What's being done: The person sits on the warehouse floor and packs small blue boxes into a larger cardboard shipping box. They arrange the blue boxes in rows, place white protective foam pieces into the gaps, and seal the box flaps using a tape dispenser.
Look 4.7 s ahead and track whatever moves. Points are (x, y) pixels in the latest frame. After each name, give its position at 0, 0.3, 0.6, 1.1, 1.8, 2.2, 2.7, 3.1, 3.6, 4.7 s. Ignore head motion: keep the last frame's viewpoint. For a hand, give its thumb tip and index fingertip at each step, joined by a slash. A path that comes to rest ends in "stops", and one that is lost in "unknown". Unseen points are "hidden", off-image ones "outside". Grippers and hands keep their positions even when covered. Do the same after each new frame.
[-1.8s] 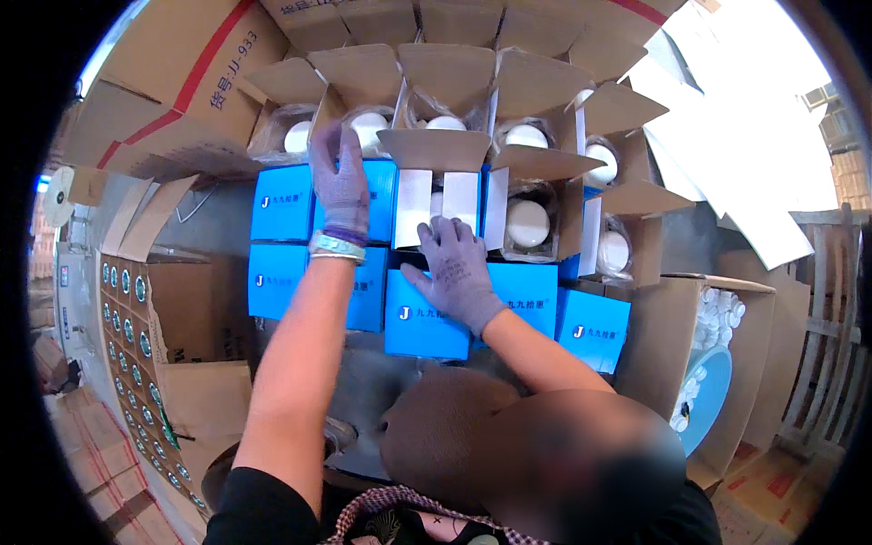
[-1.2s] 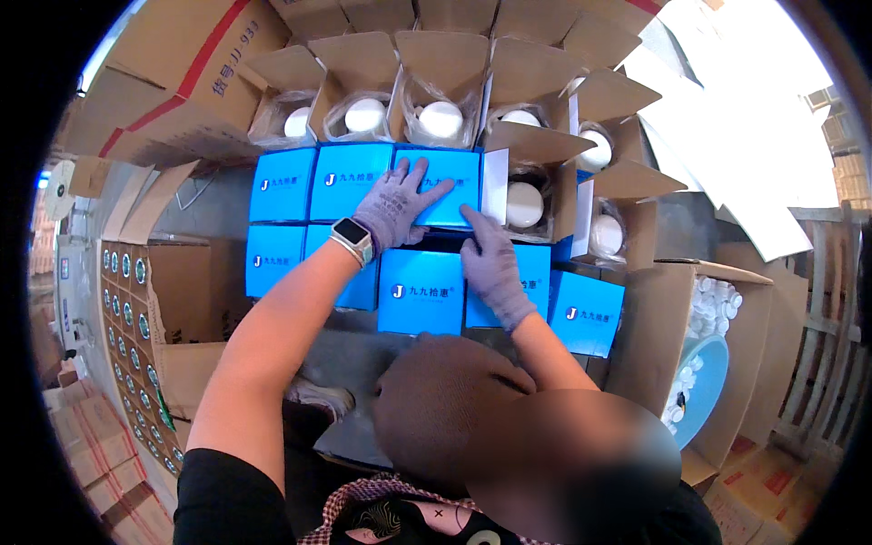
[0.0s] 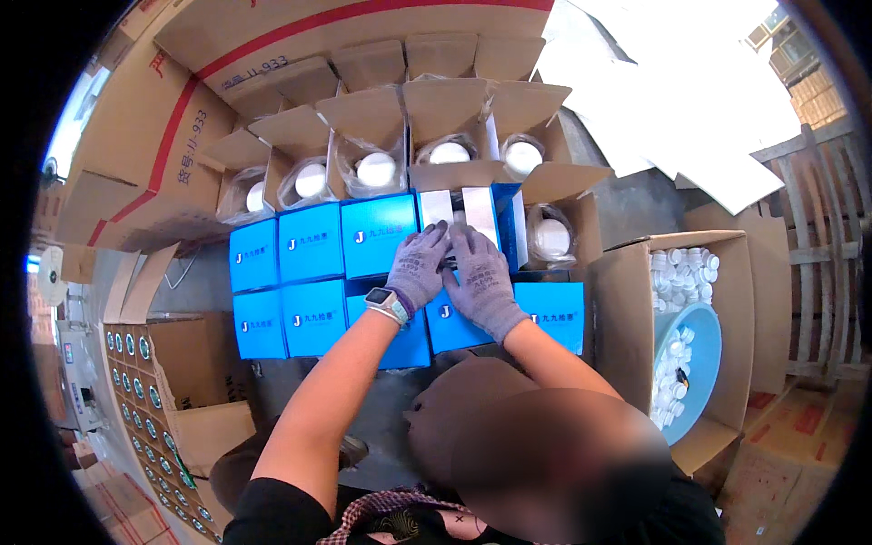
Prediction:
left hand: (437, 256)/(444, 230) (419, 182)/(423, 166) (459, 266)/(471, 212) (469, 273)/(475, 223) (532, 174)/(525, 160) (545, 275)/(561, 223) (546, 277)/(557, 228) (522, 199)/(525, 160) (478, 167)/(477, 136) (526, 186)/(535, 151)
right hand: (447, 271)/(456, 231) (456, 265)/(455, 239) (499, 264)/(499, 230) (486, 290)/(492, 252) (536, 279)/(545, 247) (591, 275)/(595, 243) (576, 285)/(575, 261) (556, 179)/(583, 156) (504, 175)/(512, 144) (550, 180)/(551, 170)

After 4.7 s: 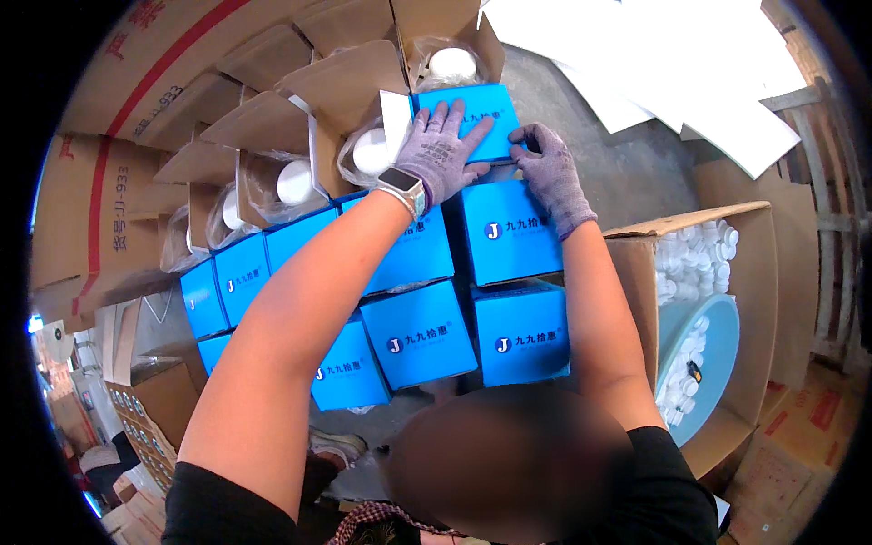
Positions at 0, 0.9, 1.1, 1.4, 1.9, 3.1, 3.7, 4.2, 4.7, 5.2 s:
blue product box: (292, 181) (292, 181) (292, 181) (292, 181) (292, 181) (285, 174) (265, 187) (266, 186) (248, 197) (176, 242)
left hand: (483, 164)/(489, 116) (372, 185)/(332, 140) (328, 201)/(295, 167) (327, 128)/(305, 112) (390, 181)/(385, 123) (255, 218)/(241, 197) (247, 127)/(240, 104) (304, 214)/(297, 161) (316, 217)/(298, 172) (233, 260)/(203, 245)
right hand: (514, 151)/(515, 138) (422, 164)/(394, 127) (372, 176)/(326, 148) (398, 178)/(365, 151) (436, 149)/(424, 126) (293, 200)/(265, 176) (299, 187)/(293, 177) (331, 180)/(321, 160) (336, 210)/(321, 195) (234, 218)/(195, 212)

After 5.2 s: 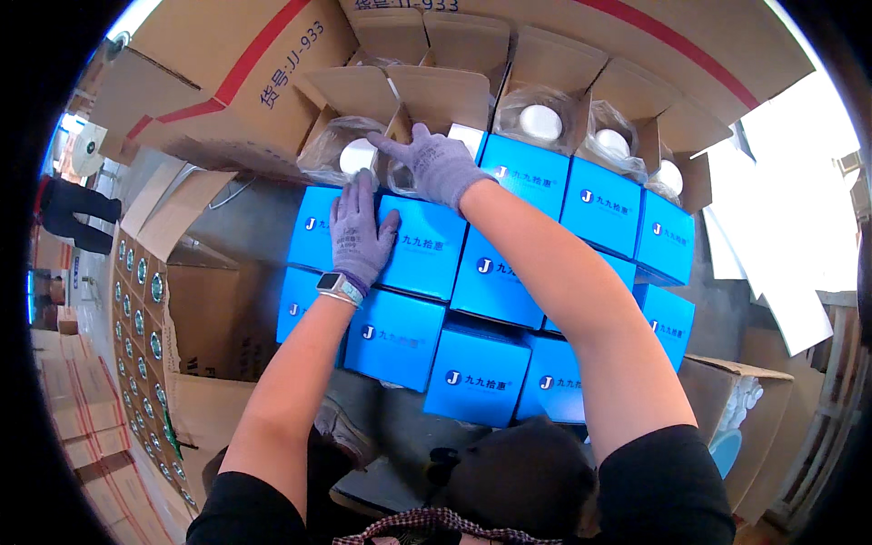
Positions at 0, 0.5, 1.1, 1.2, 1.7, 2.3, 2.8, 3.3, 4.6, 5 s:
left hand: (395, 208)/(367, 170) (470, 218)/(450, 176) (434, 188)/(426, 179) (432, 176)/(424, 169) (430, 156)/(423, 142) (402, 202)/(399, 182) (371, 205)/(364, 184) (395, 207)/(382, 179) (312, 152)/(313, 144) (326, 163)/(322, 148)
right hand: (422, 170)/(383, 133) (471, 143)/(463, 135) (448, 131)/(456, 106) (450, 128)/(458, 108) (428, 172)/(448, 154) (431, 190)/(416, 153) (425, 191)/(420, 158) (417, 213)/(421, 161) (344, 179)/(335, 152) (334, 204)/(338, 157)

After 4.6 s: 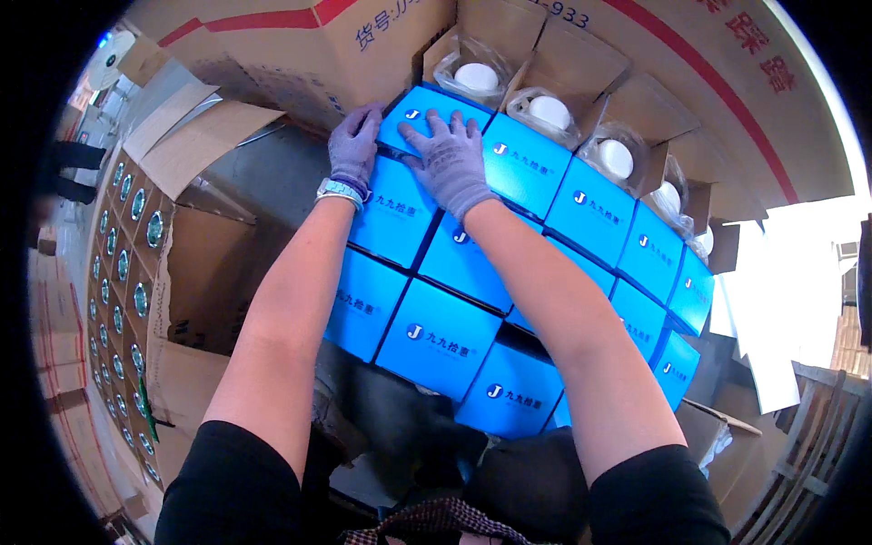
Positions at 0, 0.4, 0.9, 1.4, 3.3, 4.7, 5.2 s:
blue product box: (431, 125) (437, 124) (450, 136) stops
left hand: (378, 114)/(378, 105) (385, 130)/(384, 113) (586, 207)/(608, 177) (666, 219)/(692, 211) (483, 411)/(484, 356) (480, 411)/(480, 353) (475, 407)/(475, 355)
right hand: (409, 154)/(406, 122) (392, 179)/(406, 128) (725, 243)/(751, 252) (694, 224)/(719, 222) unknown

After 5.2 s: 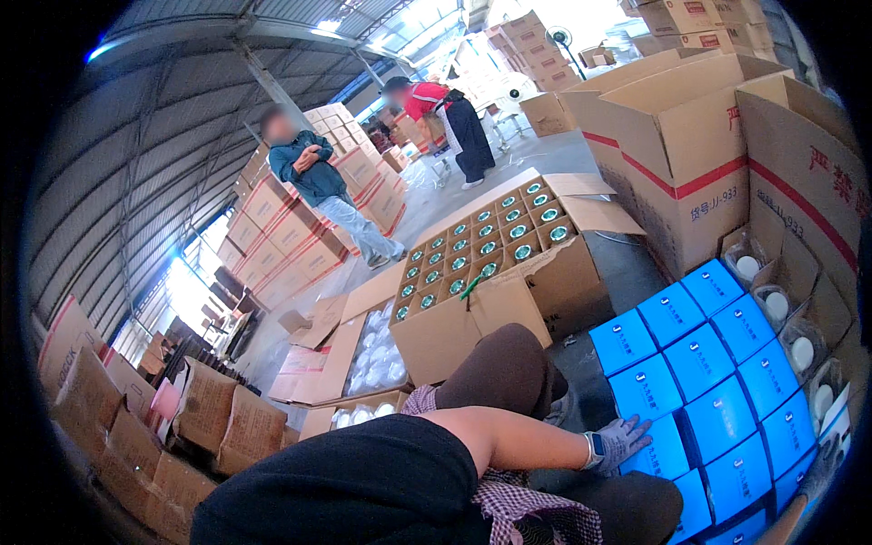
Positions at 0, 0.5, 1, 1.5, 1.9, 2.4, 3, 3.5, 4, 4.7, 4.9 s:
left hand: (611, 473)/(647, 434) (698, 454)/(737, 400) (705, 542)/(746, 514) (726, 510)/(741, 489) (734, 487)/(756, 463) unknown

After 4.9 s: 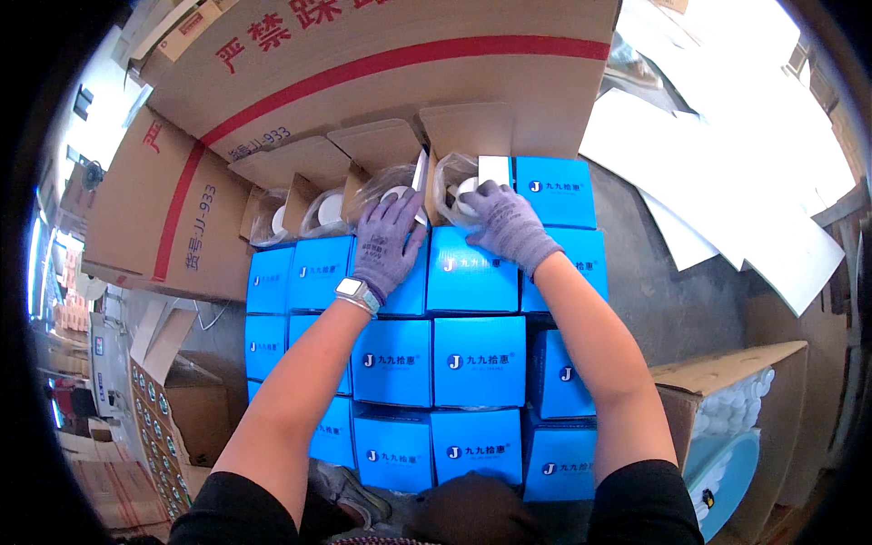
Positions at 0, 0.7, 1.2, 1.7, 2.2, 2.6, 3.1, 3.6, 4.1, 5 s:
left hand: (425, 232)/(417, 192) (437, 220)/(446, 197) (456, 126)/(451, 111) (481, 220)/(479, 172) (480, 222)/(477, 179) (485, 224)/(480, 180) (463, 236)/(436, 187) (352, 225)/(343, 196) (337, 201)/(351, 171) (395, 224)/(399, 190)
right hand: (469, 227)/(471, 197) (469, 177)/(469, 182) (454, 202)/(459, 197) (506, 202)/(500, 195) (510, 224)/(497, 207) (520, 228)/(503, 209) (513, 219)/(503, 203) (384, 219)/(356, 185) (375, 228)/(387, 196) (423, 203)/(420, 194)

